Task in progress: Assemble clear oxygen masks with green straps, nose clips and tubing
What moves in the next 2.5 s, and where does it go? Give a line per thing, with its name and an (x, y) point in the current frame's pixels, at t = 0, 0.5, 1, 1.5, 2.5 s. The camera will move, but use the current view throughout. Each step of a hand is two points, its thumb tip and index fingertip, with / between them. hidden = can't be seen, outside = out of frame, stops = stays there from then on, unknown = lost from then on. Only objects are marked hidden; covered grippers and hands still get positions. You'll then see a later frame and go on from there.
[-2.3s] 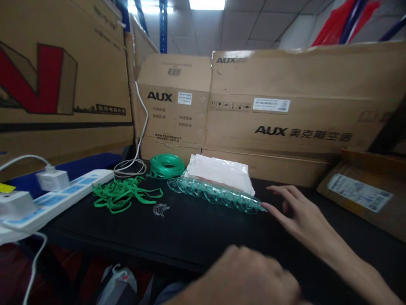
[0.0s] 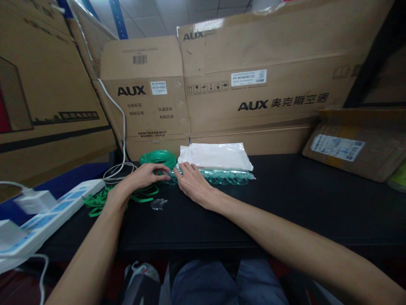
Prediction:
clear green oxygen mask: (170, 176) (164, 173) (156, 161) (166, 165) (222, 204)
left hand: (171, 177)/(170, 174) (163, 169)/(164, 169) (159, 155)/(159, 154) (169, 160)/(170, 160) (218, 206)/(223, 194)
right hand: (182, 179)/(174, 173) (181, 179)/(176, 171) (175, 173)/(178, 168) (236, 176)/(238, 169) (233, 157)/(231, 151)

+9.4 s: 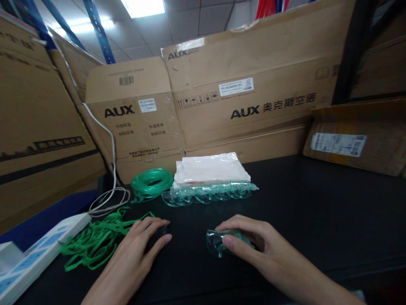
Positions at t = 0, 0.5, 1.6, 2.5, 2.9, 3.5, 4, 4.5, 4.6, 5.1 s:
clear green oxygen mask: (223, 242) (223, 244) (233, 245) (232, 245) (233, 244) (218, 238) (222, 233) (220, 237) stops
metal nose clip: (166, 230) (201, 238) (216, 238) (214, 237) (213, 244) (203, 225) (206, 224) (209, 231) stops
left hand: (171, 235)/(171, 224) (207, 248)/(211, 224) (219, 245)/(223, 225) (213, 239)/(219, 226) (213, 234)/(203, 255) (199, 230)/(204, 237) (203, 231)/(207, 233) (204, 235)/(206, 242) (203, 235)/(207, 240) (201, 233)/(204, 244)
right hand: (220, 239)/(214, 237) (219, 238)/(219, 244) (230, 234)/(223, 245) (228, 239)/(217, 242) (222, 252)/(217, 243) (209, 241)/(204, 221) (218, 235)/(215, 216) (215, 238)/(210, 226) (214, 237)/(211, 227) (220, 240)/(213, 235)

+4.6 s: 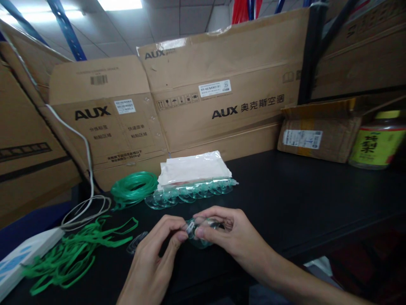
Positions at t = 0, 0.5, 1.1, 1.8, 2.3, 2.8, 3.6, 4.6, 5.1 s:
clear green oxygen mask: (200, 232) (197, 234) (201, 237) (203, 236) (203, 238) (203, 239) (203, 240) (203, 237) (199, 231)
metal nose clip: (190, 228) (188, 230) (193, 234) (194, 232) (194, 235) (193, 233) (195, 235) (194, 230) (187, 230)
left hand: (184, 233)/(188, 238) (181, 231)/(184, 242) (184, 236)/(183, 243) (188, 238)/(197, 226) (188, 238)/(195, 232) (184, 235)/(187, 222) (189, 239)/(189, 252) (190, 235)/(190, 246) (192, 234)/(185, 256)
right hand: (192, 233)/(192, 225) (195, 235)/(192, 231) (196, 234)/(191, 231) (197, 233)/(195, 233) (196, 235)/(193, 235) (197, 234)/(191, 233) (197, 237)/(191, 232) (197, 226)/(197, 219) (191, 247)/(186, 231)

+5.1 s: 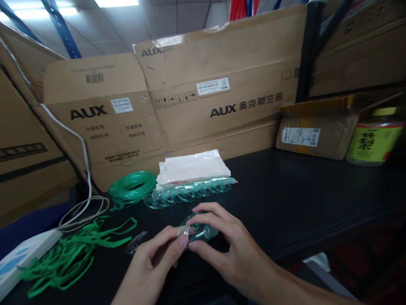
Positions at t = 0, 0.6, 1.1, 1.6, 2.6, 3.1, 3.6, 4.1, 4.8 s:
clear green oxygen mask: (198, 230) (198, 236) (197, 231) (196, 234) (186, 246) (189, 246) (181, 256) (173, 249) (160, 246)
metal nose clip: (187, 230) (190, 238) (192, 231) (196, 232) (187, 234) (188, 230) (187, 234) (175, 232) (167, 226)
left hand: (191, 233)/(184, 256) (189, 230)/(193, 250) (195, 241)/(199, 242) (187, 242)/(191, 240) (181, 239)/(177, 241) (187, 242)/(186, 230) (180, 244)/(182, 234) (175, 238)/(175, 228) (164, 236)/(161, 231)
right hand: (190, 246)/(185, 230) (185, 260)/(182, 234) (187, 249)/(183, 228) (191, 246)/(183, 227) (189, 266)/(184, 231) (200, 237)/(185, 231) (196, 254)/(179, 246) (188, 238)/(175, 241) (178, 232)/(169, 247)

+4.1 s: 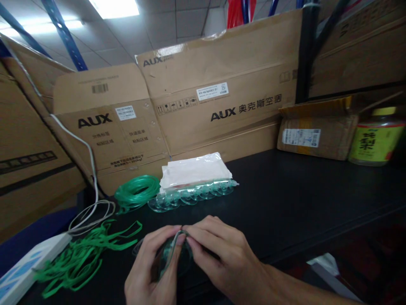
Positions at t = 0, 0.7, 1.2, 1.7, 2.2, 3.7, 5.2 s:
clear green oxygen mask: (177, 252) (165, 248) (160, 268) (171, 265) (175, 259) (172, 246) (182, 226)
metal nose clip: (179, 235) (171, 229) (165, 253) (177, 249) (180, 241) (172, 239) (175, 223)
left hand: (179, 241)/(178, 232) (169, 239)/(166, 234) (167, 257)/(157, 256) (178, 255)/(173, 254) (176, 252)/(176, 249) (173, 240)/(166, 234) (179, 226)/(182, 218)
right hand: (191, 241)/(179, 243) (181, 235)/(173, 250) (171, 275)/(163, 272) (183, 258)/(171, 268) (182, 247)/(184, 272) (164, 274)/(178, 235) (191, 237)/(178, 215)

